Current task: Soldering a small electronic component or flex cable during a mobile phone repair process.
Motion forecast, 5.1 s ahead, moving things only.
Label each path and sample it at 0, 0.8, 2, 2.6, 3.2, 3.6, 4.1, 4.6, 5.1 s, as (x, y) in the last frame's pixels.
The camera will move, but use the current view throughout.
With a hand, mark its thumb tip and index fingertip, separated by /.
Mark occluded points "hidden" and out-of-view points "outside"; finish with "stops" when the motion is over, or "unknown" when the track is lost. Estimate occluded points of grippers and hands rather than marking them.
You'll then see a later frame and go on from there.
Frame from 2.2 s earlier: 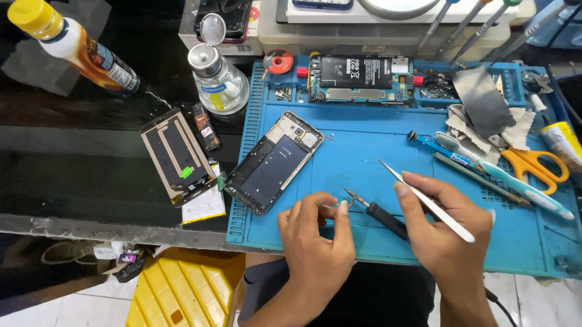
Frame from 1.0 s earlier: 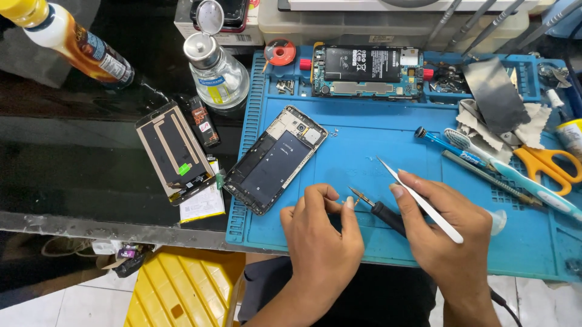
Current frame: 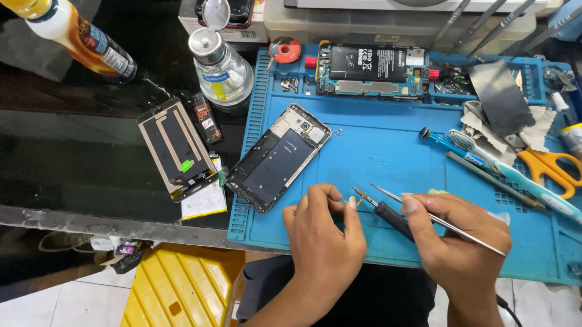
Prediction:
silver tweezers: (438, 220) (432, 228) (430, 230) (429, 229) stops
right hand: (411, 196)/(416, 199) (400, 206)/(408, 208) (400, 207)/(406, 211) (400, 207)/(405, 208) (400, 206)/(408, 210) (399, 206)/(408, 208) (401, 206)/(406, 206) stops

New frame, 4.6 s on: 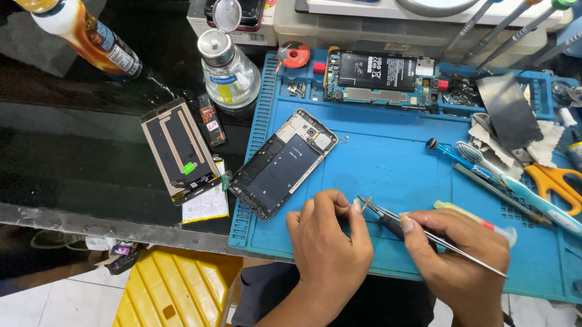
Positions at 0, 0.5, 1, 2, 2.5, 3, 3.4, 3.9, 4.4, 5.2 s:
right hand: (406, 217)/(409, 218) (405, 216)/(408, 218) (406, 216)/(407, 218) (405, 217)/(409, 219) (405, 219)/(405, 217) (404, 219)/(407, 217) (405, 218)/(408, 218) (405, 218)/(411, 218) (419, 213)/(420, 211) (420, 210)/(422, 205)

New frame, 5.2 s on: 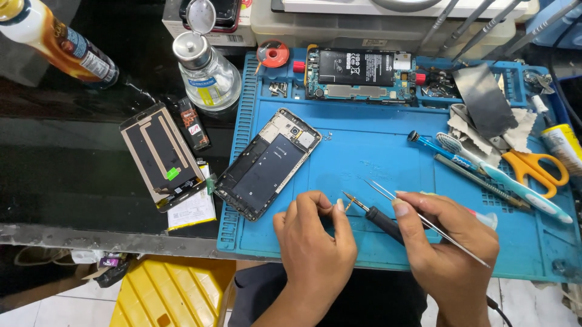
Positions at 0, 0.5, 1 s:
silver tweezers: (427, 223) (518, 208) hidden
right hand: (402, 202)/(403, 196) (508, 220)/(506, 201) (529, 162)/(530, 145)

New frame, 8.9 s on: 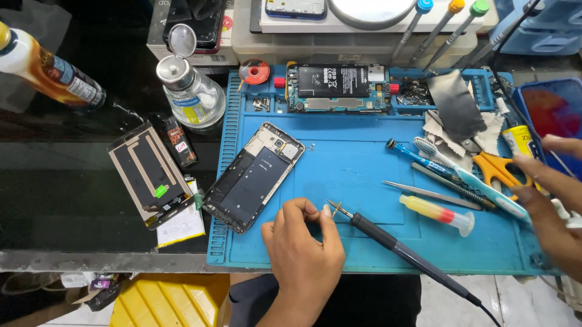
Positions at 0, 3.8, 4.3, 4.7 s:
right hand: (530, 184)/(517, 150) (523, 230)/(516, 202) (471, 211)/(443, 191) (453, 207)/(437, 188)

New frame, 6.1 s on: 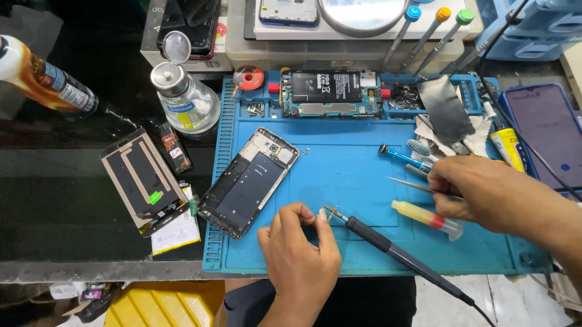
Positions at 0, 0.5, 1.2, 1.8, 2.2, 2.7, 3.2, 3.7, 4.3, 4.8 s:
silver tweezers: (431, 191) (437, 212) (526, 182) (487, 237) (421, 250) (400, 243) stops
yellow flux syringe: (427, 217) (430, 216) (453, 198) stops
right hand: (439, 202)/(442, 200) (429, 231)/(435, 210) (521, 210)/(499, 188) (504, 258)/(492, 225) (387, 235)/(398, 237) (368, 231)/(380, 237) stops

